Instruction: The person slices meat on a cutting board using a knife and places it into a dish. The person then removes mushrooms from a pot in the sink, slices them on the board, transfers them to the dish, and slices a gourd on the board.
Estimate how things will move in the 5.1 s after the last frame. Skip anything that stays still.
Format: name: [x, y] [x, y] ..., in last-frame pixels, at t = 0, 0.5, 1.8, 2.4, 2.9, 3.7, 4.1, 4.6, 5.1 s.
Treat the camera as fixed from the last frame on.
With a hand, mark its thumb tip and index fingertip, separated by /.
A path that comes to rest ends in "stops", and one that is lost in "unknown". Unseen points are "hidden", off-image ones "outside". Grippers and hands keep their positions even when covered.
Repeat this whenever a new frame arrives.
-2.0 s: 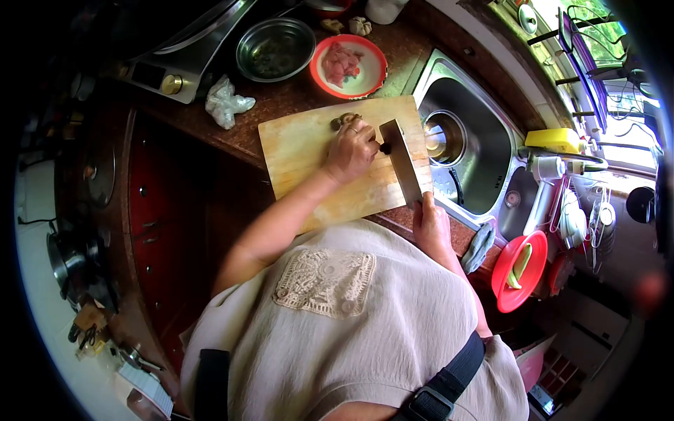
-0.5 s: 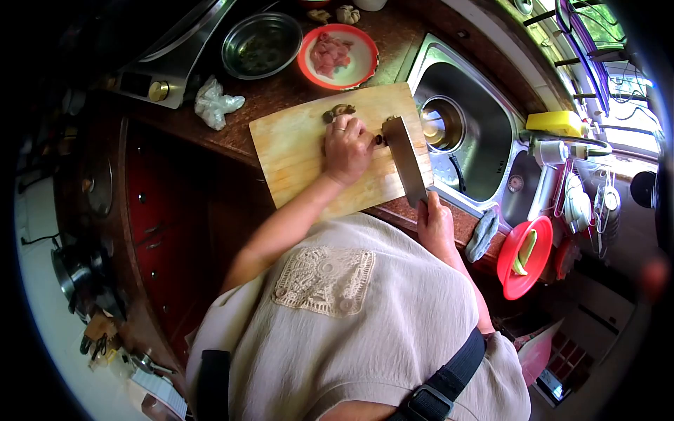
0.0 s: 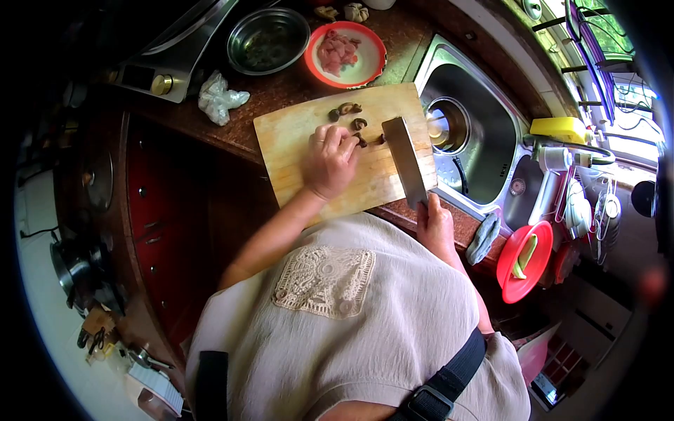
steel cleaver with black handle: [406, 165] [407, 163] [400, 173] [395, 174] [398, 177] [393, 152] [384, 140] [398, 164] [396, 157]
bunch of brown mushrooms: [356, 124] [355, 121] [358, 127] [367, 130] [362, 124] [371, 128] [373, 129] [365, 128] [366, 122]
left hand: [355, 147]/[356, 142] [375, 144]/[379, 139] [344, 146]/[344, 143] [366, 151]/[369, 148] [361, 143]/[362, 138] [361, 133]/[364, 128] [359, 132]/[362, 129] [345, 110]/[342, 102] [350, 121]/[350, 112]
right hand: [420, 207]/[425, 204] [420, 205]/[426, 202] [417, 214]/[423, 211] [413, 217]/[418, 213] [413, 217]/[419, 213] [415, 192]/[423, 191] [404, 179]/[410, 176] [416, 206]/[424, 202] [412, 196]/[420, 195]

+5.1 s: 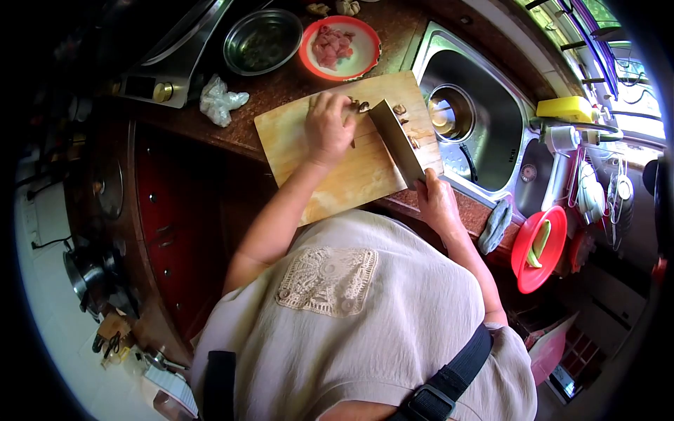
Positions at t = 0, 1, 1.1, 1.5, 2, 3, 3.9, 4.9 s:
steel cleaver with black handle: [398, 145] [408, 156] [407, 156] [402, 163] [389, 155] [373, 158] [377, 152] [386, 151]
bunch of brown mushrooms: [363, 112] [371, 114] [372, 120] [382, 126] stops
left hand: [348, 113]/[347, 103] [374, 130]/[373, 124] [376, 150]/[378, 142] [368, 153]/[374, 146] [369, 159]/[374, 151] [333, 142]/[339, 134] [346, 137]/[350, 130] [326, 111]/[325, 100]
right hand: [417, 184]/[425, 183] [426, 198]/[429, 194] [426, 198]/[430, 194] [424, 206]/[431, 205] [417, 201]/[418, 192] [393, 191]/[399, 187] [400, 186]/[402, 184] [404, 194]/[414, 191]

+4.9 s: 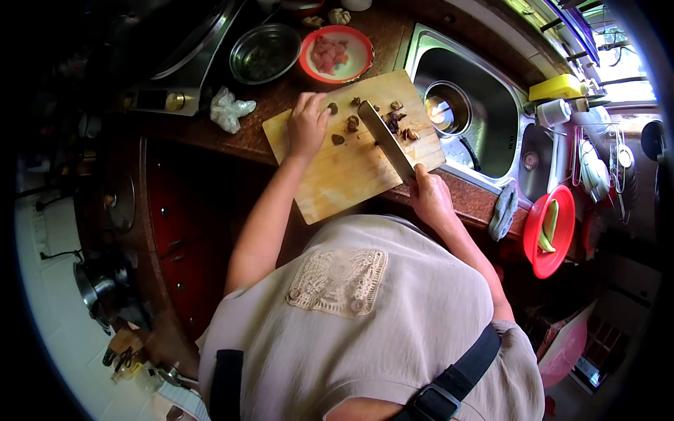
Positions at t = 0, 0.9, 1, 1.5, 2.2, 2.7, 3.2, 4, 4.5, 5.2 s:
steel cleaver with black handle: [388, 143] [361, 132] [355, 128] [381, 151] [367, 153] [413, 135] [415, 135] [384, 135] [365, 99] [331, 95]
bunch of brown mushrooms: [385, 121] [383, 120] [383, 121] [380, 122] [383, 123] [389, 122] [373, 132] [366, 116] [346, 84] [318, 90]
left hand: [328, 111]/[327, 101] [332, 125]/[337, 121] [332, 126]/[337, 121] [327, 137]/[327, 130] [333, 143]/[335, 137] [374, 121]/[362, 95] [368, 113]/[355, 94] [391, 120]/[372, 99] [358, 75]/[343, 62] [300, 71]/[310, 68]
right hand: [410, 182]/[418, 178] [393, 165]/[396, 164] [389, 165]/[389, 163] [408, 187]/[415, 185] [403, 185]/[407, 184] [425, 182]/[431, 175] [423, 167]/[422, 172] [390, 167]/[390, 171] [374, 141]/[376, 145] [362, 145]/[367, 143]

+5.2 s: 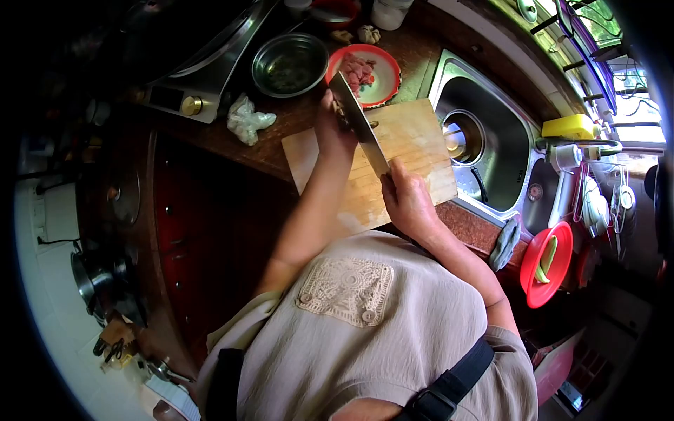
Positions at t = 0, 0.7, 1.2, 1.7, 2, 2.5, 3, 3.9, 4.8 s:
steel cleaver with black handle: [360, 124] [450, 182] [459, 187] [472, 213] [476, 244] [478, 294] [474, 308] [486, 245] [439, 185]
bunch of brown mushrooms: [343, 113] [363, 95] [377, 83] stops
long peeled green gourd: [548, 255] [548, 255] [548, 255] [548, 255] [548, 255] [548, 255] [550, 259] [432, 196] [373, 188]
left hand: [328, 91]/[337, 88] [352, 49]/[358, 54] [376, 70]/[376, 69] [367, 119]/[377, 115] [437, 95]/[450, 87] [543, 228]/[552, 229] [543, 259]/[551, 252] [433, 236]/[423, 192] [353, 229]/[348, 185]
right hand: [386, 180]/[391, 178] [449, 221]/[447, 222] [457, 227]/[456, 226] [473, 250]/[476, 250] [476, 278]/[478, 278] [478, 324]/[481, 323] [470, 334]/[474, 334] [489, 280]/[491, 279] [448, 229]/[448, 228]

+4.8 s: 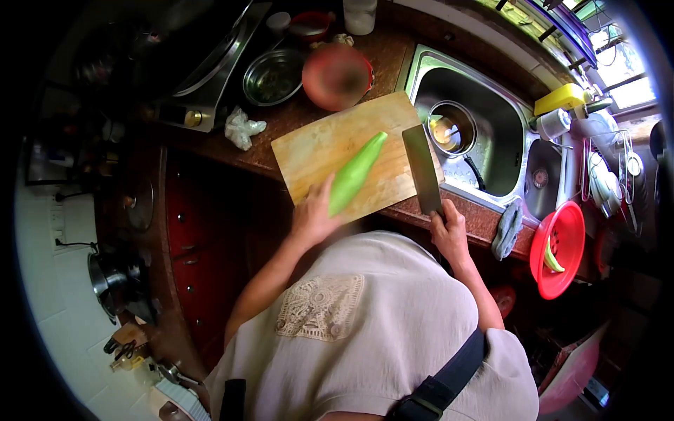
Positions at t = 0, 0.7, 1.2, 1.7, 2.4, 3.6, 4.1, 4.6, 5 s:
steel cleaver with black handle: [422, 171] [431, 189] stops
long peeled green gourd: [353, 177] [287, 199] [279, 208] [272, 214] [286, 213] [287, 223] [298, 209] [302, 205] [300, 212]
small steel saucepan with black handle: [450, 128] [450, 128] [450, 128] [450, 128] [450, 128] [450, 128] [450, 127] [465, 135] [457, 130]
left hand: [336, 217]/[328, 176] [299, 222]/[290, 198] [295, 234]/[283, 209] [290, 241]/[277, 217] [308, 246]/[290, 220] [309, 255]/[291, 229] [318, 240]/[302, 213] [319, 238]/[303, 209] [307, 247]/[310, 216]
right hand: [433, 212]/[433, 211] [449, 221]/[458, 201] [367, 218]/[362, 174] [419, 134]/[439, 108] [437, 131]/[435, 128] [443, 143]/[445, 135] [463, 160]/[464, 169] [496, 159]/[500, 159] [505, 157]/[508, 158]

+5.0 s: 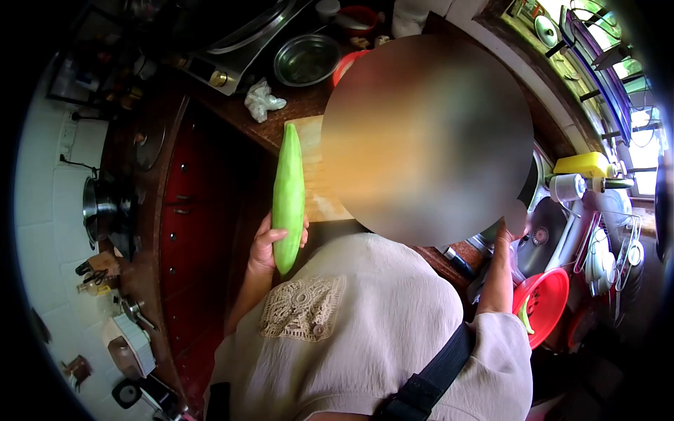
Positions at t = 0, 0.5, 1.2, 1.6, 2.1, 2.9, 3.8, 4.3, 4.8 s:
steel cleaver with black handle: [425, 214] [425, 214] [426, 216] [424, 216] [434, 213] [447, 194] [389, 161] [366, 156] [346, 151]
long peeled green gourd: [289, 197] [309, 200] [336, 179] [340, 175] [345, 172] [367, 165] [360, 158] [349, 158] [347, 159]
small steel saucepan with black handle: [472, 163] [464, 153] [456, 151] stops
left hand: [284, 231]/[298, 203] [297, 248]/[313, 212] [326, 213]/[334, 175] [325, 205]/[335, 164] [322, 197]/[332, 157] [352, 173]/[373, 150] [347, 176]/[356, 164] stops
right hand: [511, 205]/[513, 206] [471, 189]/[473, 199] [442, 264]/[455, 243] [439, 264]/[447, 236] [448, 253]/[453, 242] [467, 231]/[468, 227] [432, 177]/[439, 175] [409, 171]/[415, 170] [398, 167]/[393, 162]

